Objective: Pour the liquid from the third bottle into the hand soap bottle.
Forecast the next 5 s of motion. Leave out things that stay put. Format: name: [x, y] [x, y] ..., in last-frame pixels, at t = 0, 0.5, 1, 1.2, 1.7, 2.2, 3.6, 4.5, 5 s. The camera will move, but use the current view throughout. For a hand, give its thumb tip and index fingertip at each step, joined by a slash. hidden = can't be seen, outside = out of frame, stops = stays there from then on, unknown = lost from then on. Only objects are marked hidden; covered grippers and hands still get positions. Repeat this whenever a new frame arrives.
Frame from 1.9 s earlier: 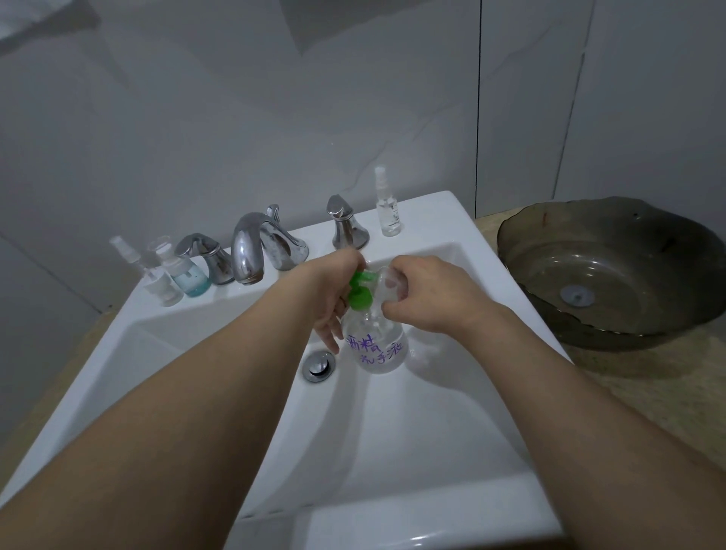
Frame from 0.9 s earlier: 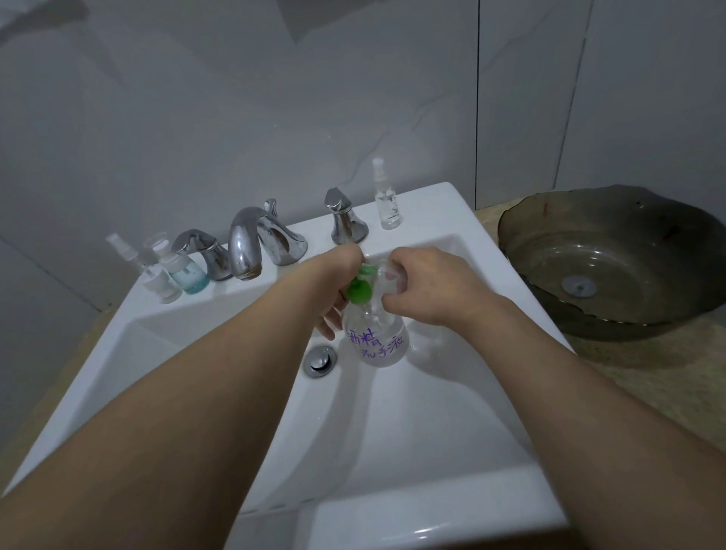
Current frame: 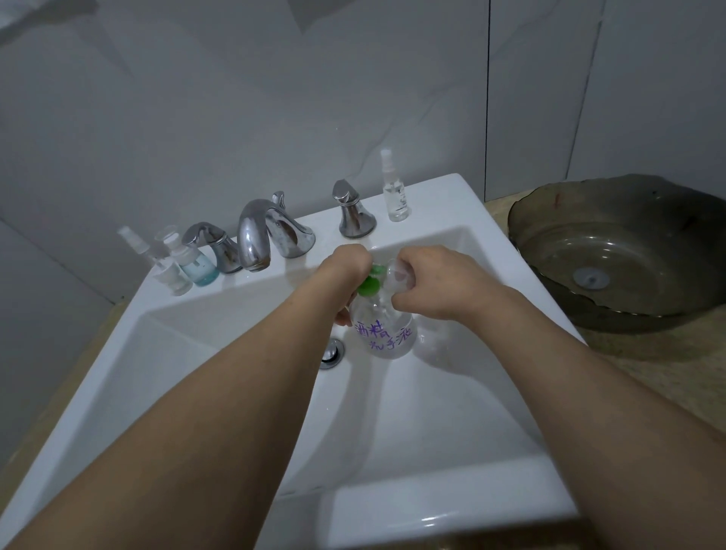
left hand: [355, 272]/[368, 290] [357, 264]/[374, 293] [354, 274]/[367, 291] [356, 277]/[369, 288] [370, 253]/[368, 294] [356, 271]/[364, 293] [357, 275]/[366, 289] [357, 263]/[367, 293] [354, 274]/[366, 288]

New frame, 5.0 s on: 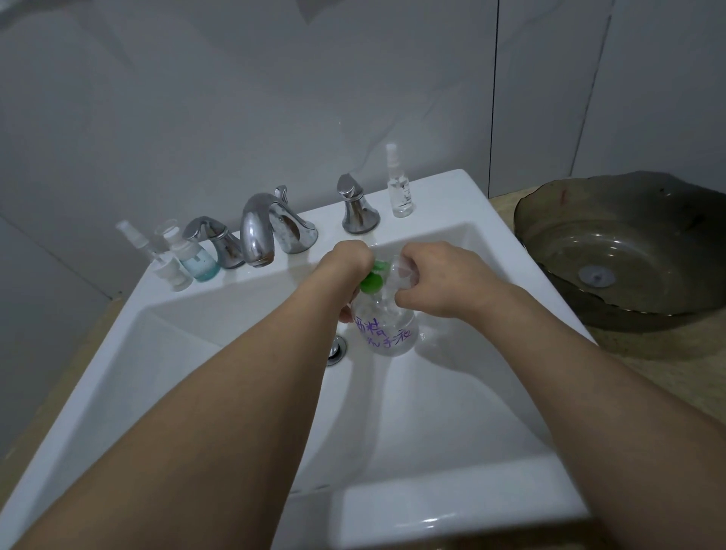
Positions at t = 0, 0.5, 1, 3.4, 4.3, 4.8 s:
left hand: [357, 271]/[370, 285] [354, 270]/[367, 283] [353, 269]/[366, 283] [355, 270]/[365, 282] [356, 254]/[372, 281] [355, 273]/[366, 278]
right hand: [401, 295]/[414, 279] [400, 295]/[412, 279] [400, 295]/[409, 279] [399, 294]/[415, 279] [398, 284]/[405, 266] [398, 295]/[414, 279]

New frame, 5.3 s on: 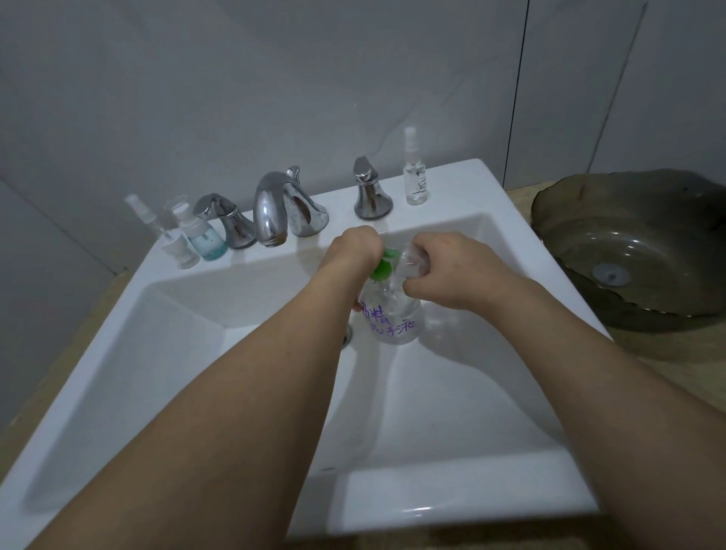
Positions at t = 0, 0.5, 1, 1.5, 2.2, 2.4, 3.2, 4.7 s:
left hand: [361, 258]/[373, 264] [375, 238]/[383, 271] [367, 239]/[373, 269] [364, 251]/[373, 265] [366, 236]/[379, 273] [363, 248]/[379, 269] [371, 245]/[378, 277] [366, 230]/[374, 257]

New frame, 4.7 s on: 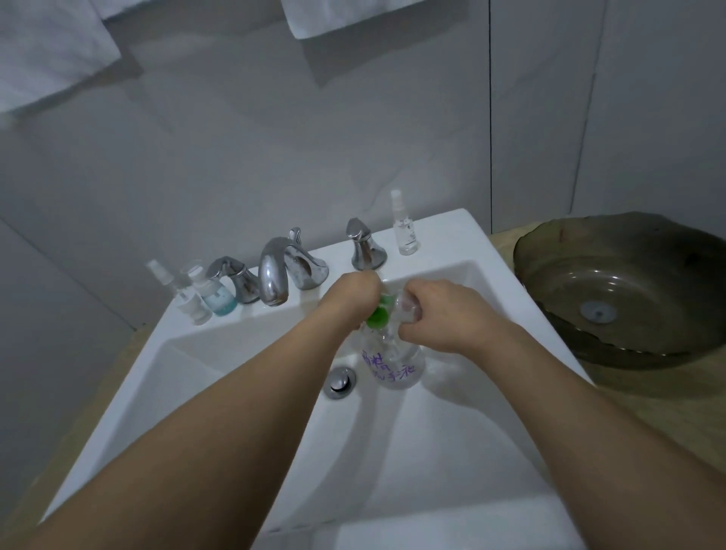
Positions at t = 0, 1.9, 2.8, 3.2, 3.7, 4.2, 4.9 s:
left hand: [362, 281]/[371, 305] [347, 283]/[352, 292] [366, 301]/[377, 315] [375, 292]/[384, 299] [377, 340]/[374, 306] [373, 339]/[371, 301] [366, 329]/[364, 305]

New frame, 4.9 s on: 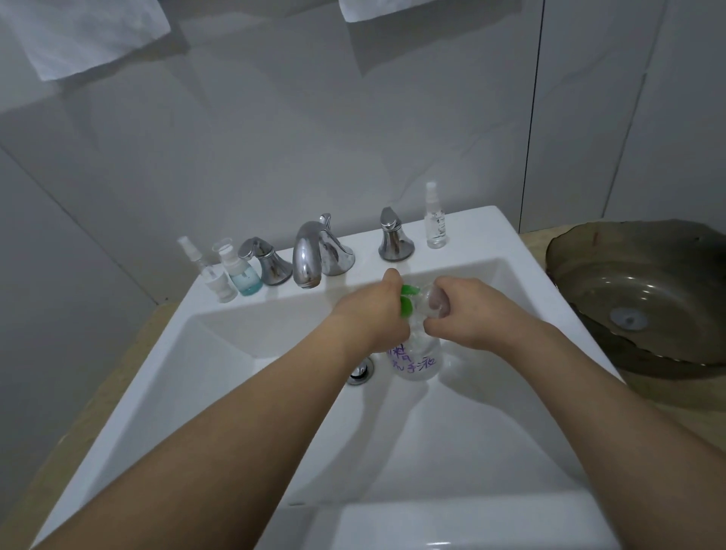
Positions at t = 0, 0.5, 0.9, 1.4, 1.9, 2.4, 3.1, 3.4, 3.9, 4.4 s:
left hand: [392, 320]/[392, 295] [403, 320]/[402, 304] [403, 261]/[392, 293] unknown

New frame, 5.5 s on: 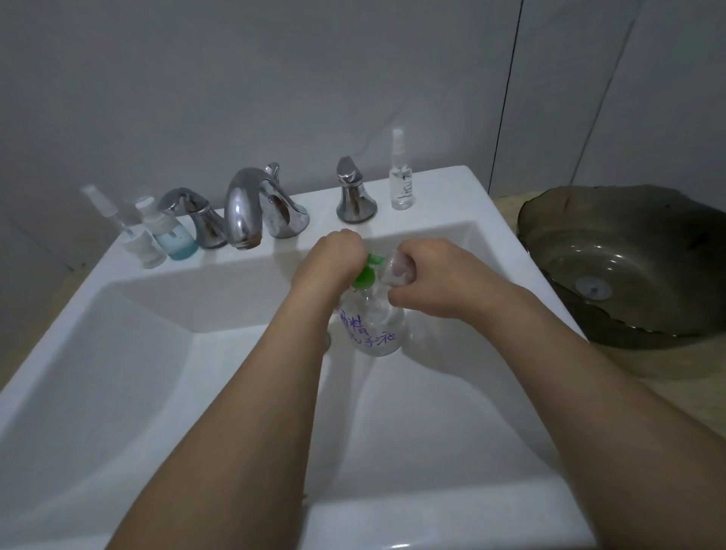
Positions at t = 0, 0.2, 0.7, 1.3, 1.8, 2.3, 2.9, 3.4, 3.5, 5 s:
left hand: [346, 257]/[356, 263] [347, 236]/[360, 265] [358, 202]/[366, 265] [349, 268]/[356, 263] [353, 215]/[364, 265] [348, 264]/[360, 268] [352, 187]/[365, 261] [340, 267]/[347, 258] [342, 259]/[347, 254] [347, 263]/[357, 258]
right hand: [394, 295]/[405, 280] [393, 290]/[412, 277] [395, 289]/[409, 275] [398, 296]/[415, 281] [396, 286]/[411, 272] [398, 292]/[415, 278] [399, 284]/[418, 269] [399, 293]/[419, 278] stops

